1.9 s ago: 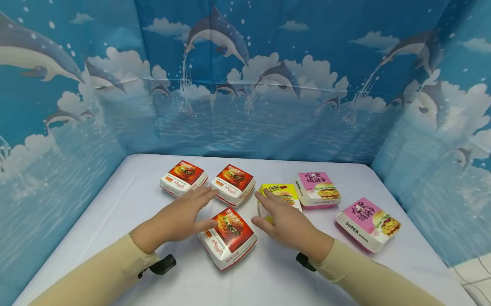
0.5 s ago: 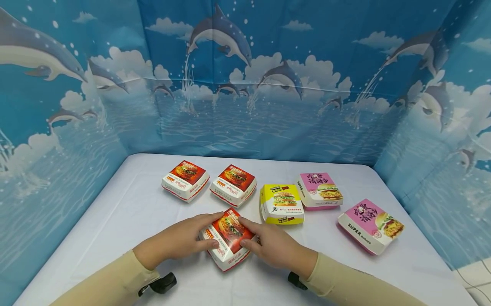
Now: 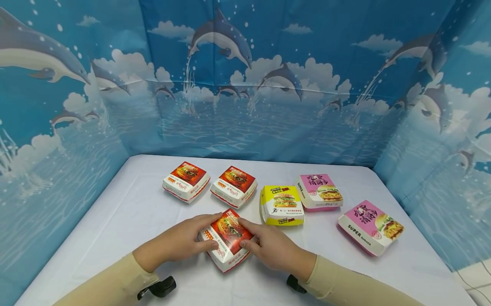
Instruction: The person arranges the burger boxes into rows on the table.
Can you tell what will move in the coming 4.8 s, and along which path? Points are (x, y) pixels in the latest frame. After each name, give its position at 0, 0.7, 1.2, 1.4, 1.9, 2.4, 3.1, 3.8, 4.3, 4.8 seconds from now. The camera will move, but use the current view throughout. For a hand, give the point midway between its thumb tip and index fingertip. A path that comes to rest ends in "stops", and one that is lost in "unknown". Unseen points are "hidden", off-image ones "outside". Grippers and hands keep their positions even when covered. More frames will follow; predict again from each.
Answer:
red and white burger box: (228, 238) (223, 250) (218, 244) (213, 238) (196, 230) (181, 228) (178, 228) stops
left hand: (230, 229) (222, 231) (217, 234) (211, 229) (194, 223) (181, 221) stops
right hand: (245, 232) (236, 222) (236, 240) (233, 233) (217, 224) (203, 220) (195, 221) (195, 221) unknown

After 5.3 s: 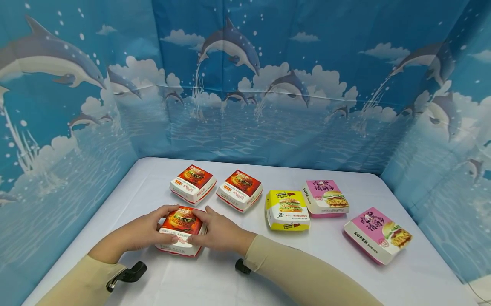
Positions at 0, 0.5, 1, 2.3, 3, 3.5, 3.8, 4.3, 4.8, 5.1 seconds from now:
left hand: (187, 223) (185, 222) (184, 221) (178, 183) (184, 177) (189, 179) stops
right hand: (197, 224) (196, 224) (196, 223) (207, 190) (203, 183) (203, 185) (204, 185) (205, 185) (208, 184) (209, 183)

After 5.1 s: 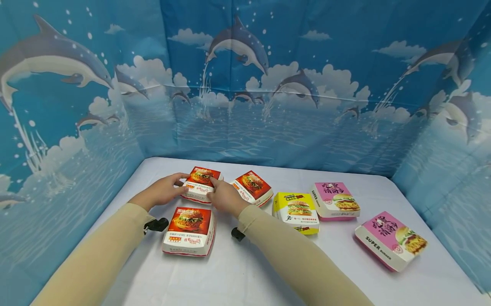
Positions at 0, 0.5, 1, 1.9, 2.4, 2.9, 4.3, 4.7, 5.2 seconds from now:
left hand: (198, 182) (198, 182) (198, 182) (197, 183) (198, 183) (197, 183) (208, 170) (228, 170) (244, 173)
right hand: (216, 184) (216, 184) (216, 184) (217, 184) (217, 183) (217, 183) (236, 175) (257, 176) (266, 178)

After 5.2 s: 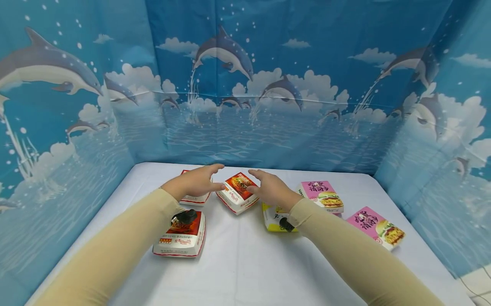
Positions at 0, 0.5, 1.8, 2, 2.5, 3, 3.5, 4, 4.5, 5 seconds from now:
left hand: (233, 176) (238, 183) (244, 191) stops
right hand: (254, 180) (253, 186) (257, 193) stops

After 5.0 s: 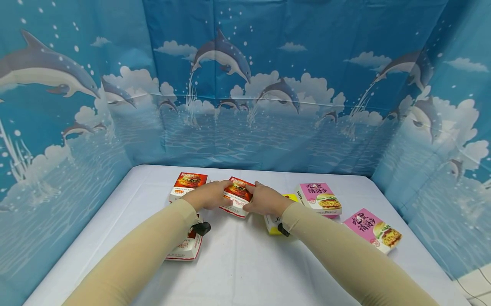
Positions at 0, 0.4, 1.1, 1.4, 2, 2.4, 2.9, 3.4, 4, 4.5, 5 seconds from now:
right hand: (252, 196) (252, 196) (253, 196) (254, 196) (256, 196) (256, 195) (256, 196) (256, 195) (259, 193) (271, 186) (288, 190)

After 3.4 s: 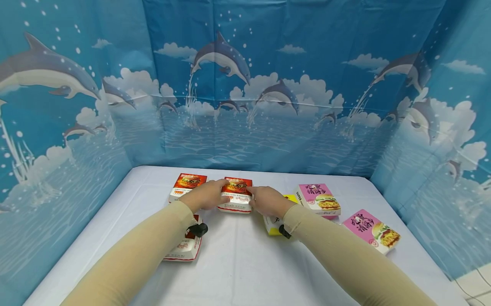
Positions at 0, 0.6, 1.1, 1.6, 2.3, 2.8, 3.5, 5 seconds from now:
yellow burger box: (276, 220) (276, 220) (276, 220) (276, 220) (286, 214) (286, 214) (285, 214) (287, 219)
left hand: (237, 191) (237, 186) (246, 183) (263, 187) (284, 207) (286, 210) (284, 213) (284, 216)
right hand: (255, 196) (258, 193) (271, 187) (287, 191) (299, 202) (299, 211) (299, 214) (299, 219)

